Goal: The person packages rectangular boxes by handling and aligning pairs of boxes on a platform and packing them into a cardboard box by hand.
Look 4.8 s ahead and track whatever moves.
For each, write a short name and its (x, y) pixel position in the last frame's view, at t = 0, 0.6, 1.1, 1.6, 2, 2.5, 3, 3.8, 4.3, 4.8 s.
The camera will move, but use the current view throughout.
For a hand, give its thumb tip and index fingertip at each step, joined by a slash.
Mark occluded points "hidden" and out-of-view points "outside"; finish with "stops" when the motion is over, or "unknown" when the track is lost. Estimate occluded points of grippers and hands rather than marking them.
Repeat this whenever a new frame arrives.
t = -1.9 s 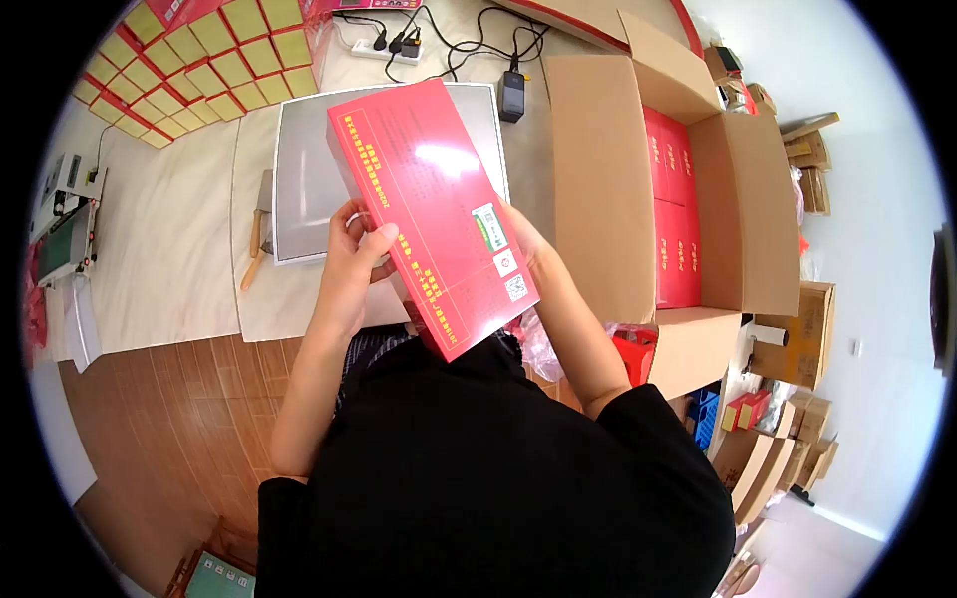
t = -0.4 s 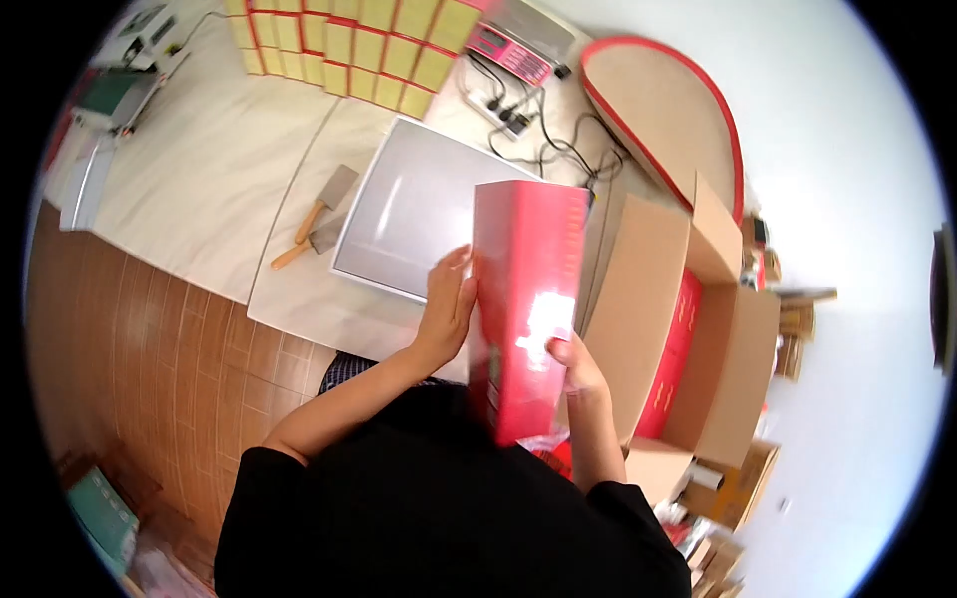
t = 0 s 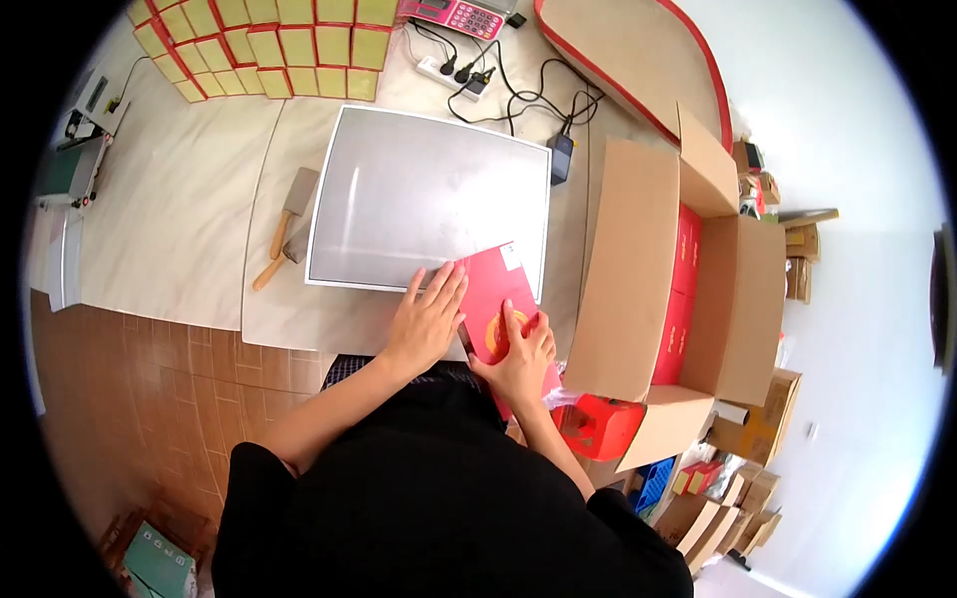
red rectangular gift box with gold ends: (504, 317) (474, 274) (425, 295) (424, 261) (427, 249) (409, 148) (442, 202) (562, 270) (601, 311) (626, 364)
left hand: (465, 314)/(464, 275) (391, 265)/(379, 232) (401, 299)/(338, 245) (430, 292)/(366, 252) (315, 332)/(299, 316) (313, 376)/(316, 363) (313, 394)/(316, 380) (358, 315)/(370, 299) (531, 312)/(529, 280) (622, 367)/(608, 313)
right hand: (479, 356)/(511, 301) (525, 281)/(486, 258) (487, 277)/(457, 270) (424, 317)/(468, 215) (435, 292)/(410, 229) (408, 180)/(394, 121) (432, 231)/(427, 170) (598, 258)/(560, 234) (603, 298)/(562, 270) (658, 369)/(636, 343)

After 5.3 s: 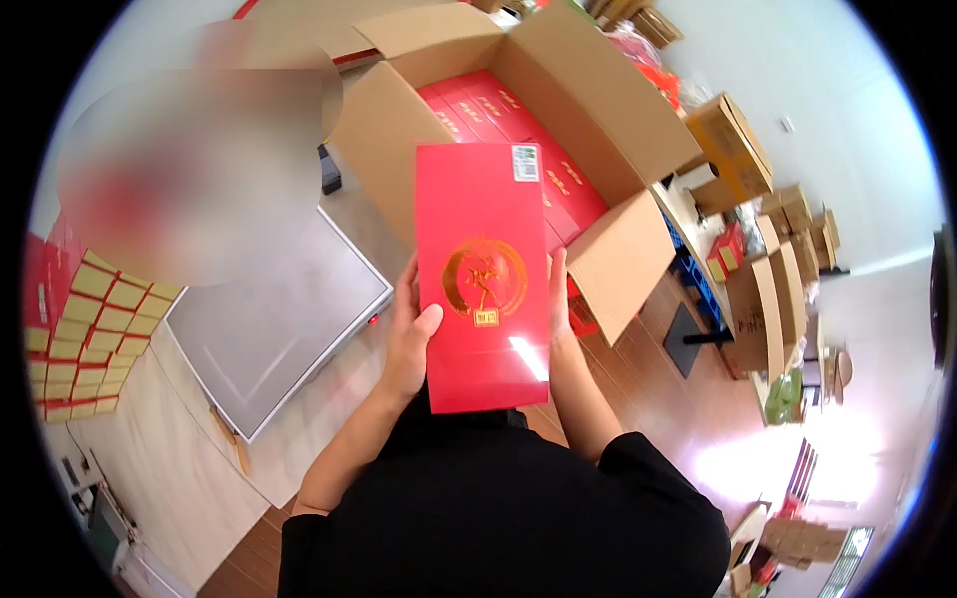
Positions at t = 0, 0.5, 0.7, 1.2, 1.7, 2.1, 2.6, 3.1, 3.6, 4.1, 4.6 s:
red rectangular gift box with gold ends: (483, 277) (369, 314) (366, 326) (331, 311) (332, 306) (442, 236) (566, 136) (506, 180) (517, 214) hidden hidden
left hand: (436, 306)/(421, 257) (336, 337)/(299, 318) (333, 352)/(305, 328) (282, 324)/(265, 307) (290, 334)/(273, 307) (397, 275)/(365, 223) (419, 297)/(419, 275) (383, 324)/(380, 315) (367, 334)/(366, 322) (214, 427)/(212, 411) unknown
right hand: (555, 248)/(501, 239) (387, 336)/(382, 265) (379, 361)/(358, 299) (335, 338)/(322, 274) (368, 258)/(347, 274) (492, 214)/(483, 186) (564, 143)/(589, 104) (503, 205)/(504, 168) (496, 192)/(495, 169) (292, 195)/(269, 172) (55, 294)/(55, 278)

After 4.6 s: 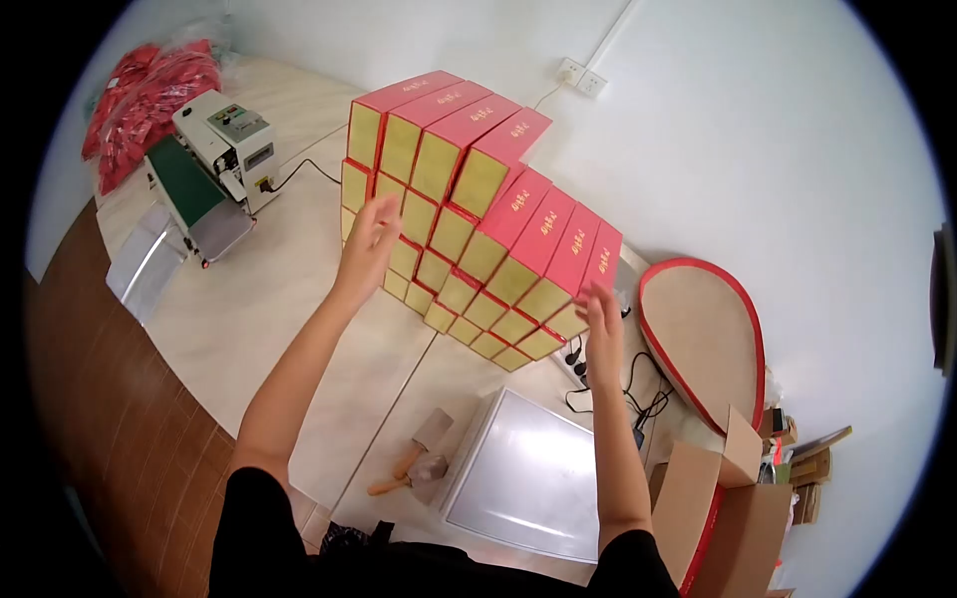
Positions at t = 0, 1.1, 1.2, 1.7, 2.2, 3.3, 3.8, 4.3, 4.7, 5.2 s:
red rectangular gift box with gold ends: (456, 141) (523, 188) (533, 220) (548, 495) (564, 522) (565, 525) (604, 539) (526, 515) (523, 518) (595, 531)
red rectangular gift box with gold ends: (498, 157) (574, 194) (591, 220) (581, 462) (573, 488) (570, 489) (610, 505) (526, 474) (522, 474) (604, 496)
left hand: (397, 222)/(395, 202) (506, 186)/(493, 174) (526, 247)/(495, 204) (563, 542)/(526, 505) (581, 542)/(534, 529) (521, 469)/(514, 469) (552, 487)/(545, 491) (459, 458)/(454, 460) (461, 465)/(451, 462) (557, 480)/(545, 477)
right hand: (590, 300)/(589, 283) (592, 201)/(569, 198) (617, 238)/(584, 230) (616, 452)/(569, 439) (594, 475)/(566, 470) (626, 499)/(619, 484) (674, 509)/(665, 499) (599, 480)/(586, 466) (588, 476)/(575, 464) (653, 506)/(642, 497)

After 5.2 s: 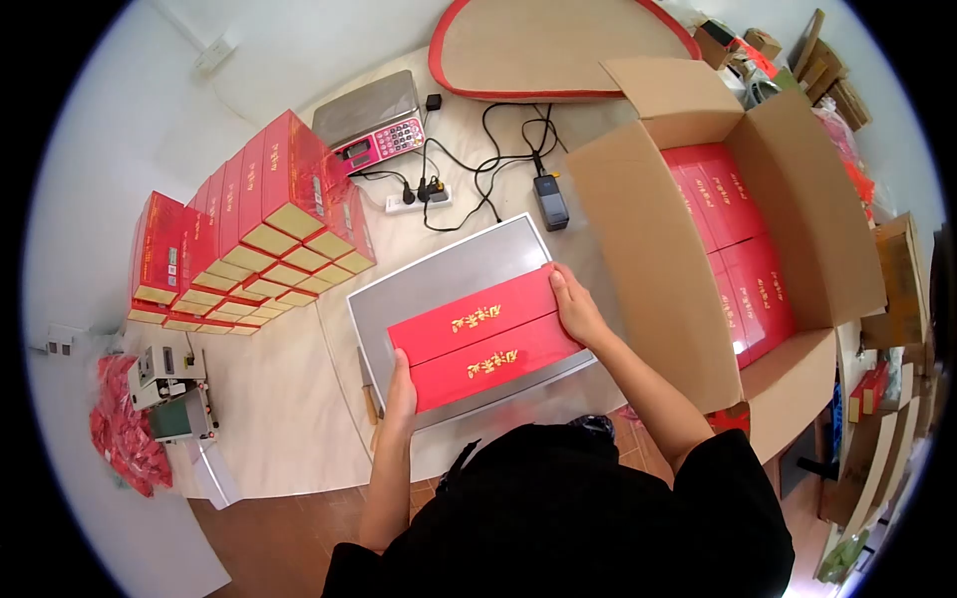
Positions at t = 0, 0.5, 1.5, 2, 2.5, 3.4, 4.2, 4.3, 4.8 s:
red rectangular gift box with gold ends: (495, 360) (449, 379) (424, 397) (420, 402) (369, 348) (385, 335) stops
red rectangular gift box with gold ends: (474, 315) (428, 338) (416, 342) (424, 336) (435, 303) (444, 305) stops
left hand: (391, 352)/(413, 344) (354, 370)/(381, 363) (410, 447)/(420, 425) (384, 408)/(388, 391) (365, 393)/(351, 349) (346, 300)/(358, 283) stops
right hand: (553, 273)/(548, 265) (497, 297)/(502, 283) (353, 330)/(370, 327) (356, 357)/(374, 343) (449, 368)/(452, 301) (433, 260)/(431, 259) stops

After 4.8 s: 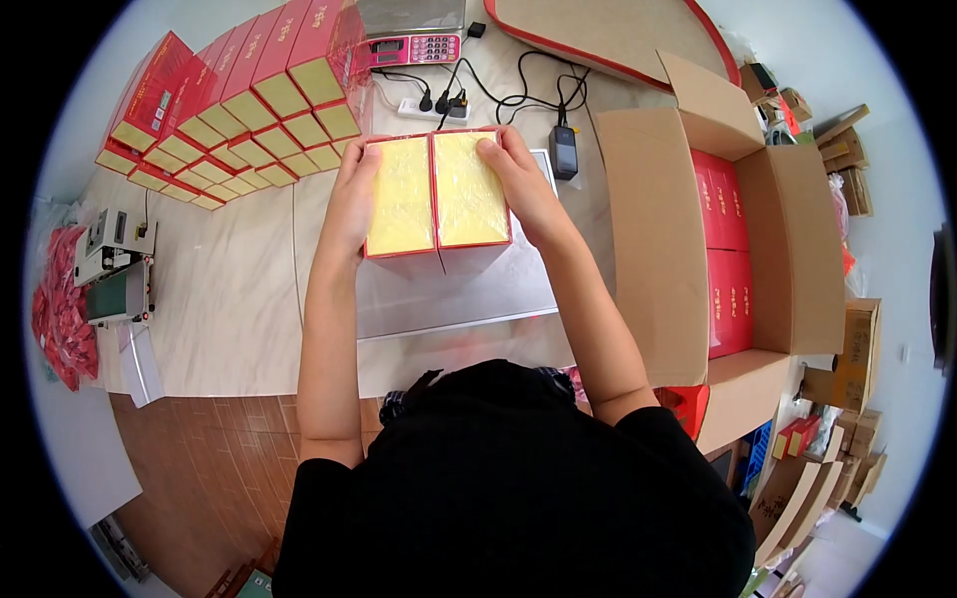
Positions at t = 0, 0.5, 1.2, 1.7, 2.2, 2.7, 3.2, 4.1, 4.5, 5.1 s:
red rectangular gift box with gold ends: (399, 200) (402, 202) (427, 203) (413, 275) (425, 279) (447, 276) (471, 268) (471, 263) (454, 264) (430, 264)
red rectangular gift box with gold ends: (471, 194) (474, 195) (501, 192) (428, 217) (433, 230) (441, 229) (460, 219) (466, 214) (462, 213) (429, 209)
left hand: (371, 145)/(390, 143) (340, 182)/(361, 175) (378, 207)/(409, 213) (454, 292)/(374, 295) (412, 308)/(347, 319) (351, 246)/(371, 253) (371, 248)/(398, 252) (375, 226)/(390, 229) (373, 220)/(390, 220) (391, 291)/(384, 279)
right hand: (482, 141)/(474, 143) (529, 152)/(510, 150) (490, 193)/(474, 198) (422, 187)/(414, 201) (448, 145)/(431, 157) (541, 197)/(519, 191) (551, 172)/(538, 170) (556, 197)/(542, 193) (546, 208)/(538, 206) (391, 176)/(405, 190)

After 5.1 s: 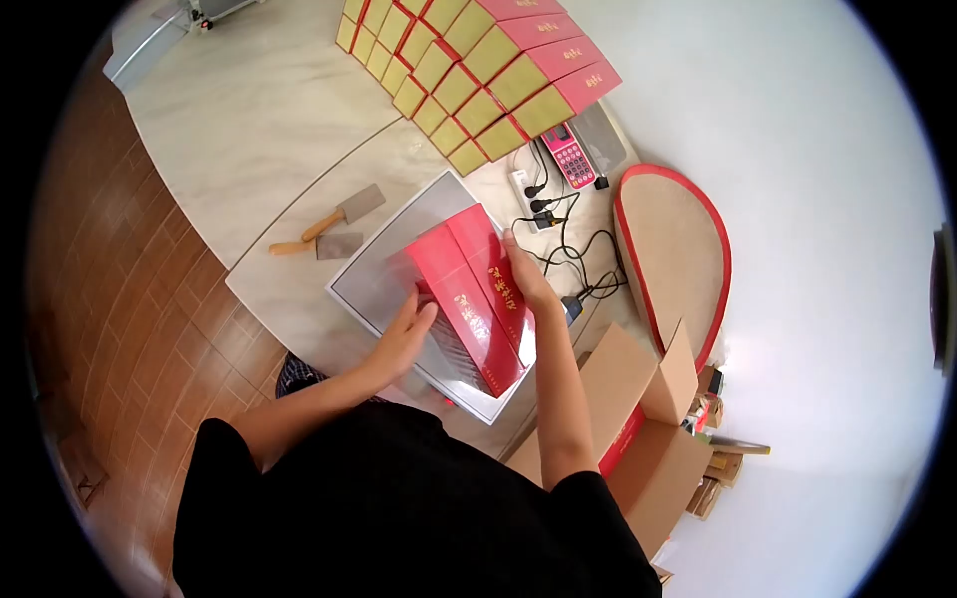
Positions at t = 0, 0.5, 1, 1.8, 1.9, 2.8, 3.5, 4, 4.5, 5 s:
red rectangular gift box with gold ends: (459, 311) (538, 262) (527, 267) (519, 257) (519, 257) (519, 257) (509, 253) (502, 255) (450, 351) (387, 359)
red rectangular gift box with gold ends: (495, 277) (587, 269) (559, 295) (543, 284) (543, 284) (543, 284) (533, 291) (532, 295) (487, 384) (499, 413)
left hand: (426, 302)/(417, 281) (504, 297)/(508, 241) (490, 294)/(514, 242) (437, 310)/(454, 268) (440, 309)/(457, 269) (439, 278)/(454, 242) (459, 223)/(459, 209) (472, 223)/(493, 228) (468, 296)/(460, 293) (391, 335)/(405, 332)
right hand: (512, 235)/(495, 246) (600, 313)/(593, 284) (611, 348)/(583, 311) (575, 385)/(545, 361) (575, 384)/(545, 360) (567, 365)/(539, 349) (573, 316)/(556, 300) (546, 291)/(532, 273) (519, 350)/(491, 329) (533, 408)/(539, 378)

